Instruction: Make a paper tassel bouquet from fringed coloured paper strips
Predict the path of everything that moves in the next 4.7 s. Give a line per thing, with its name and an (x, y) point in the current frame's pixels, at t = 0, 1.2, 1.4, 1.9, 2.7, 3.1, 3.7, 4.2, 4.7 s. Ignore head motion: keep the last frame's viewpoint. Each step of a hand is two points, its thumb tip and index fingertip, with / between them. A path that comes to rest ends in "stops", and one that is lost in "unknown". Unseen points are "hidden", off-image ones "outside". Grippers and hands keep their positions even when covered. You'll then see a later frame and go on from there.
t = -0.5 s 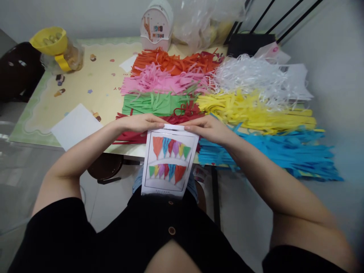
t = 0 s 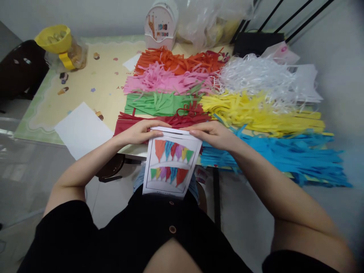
tassel garland packet with printed card: (170, 162) (115, 176) (103, 193) (109, 179) (109, 178) (109, 178) (138, 151) (151, 153) (159, 156)
left hand: (165, 134)/(170, 129) (107, 165)/(109, 159) (100, 170)/(101, 167) (110, 158)/(112, 158) (109, 157)/(111, 156) (107, 156)/(108, 155) (128, 126)/(129, 121) (142, 127)/(142, 120) (149, 133)/(151, 124)
right hand: (186, 134)/(178, 132) (131, 142)/(123, 140) (117, 131)/(107, 129) (114, 141)/(105, 141) (111, 141)/(102, 141) (107, 131)/(103, 123) (129, 126)/(135, 101) (146, 123)/(150, 102) (159, 126)/(168, 110)

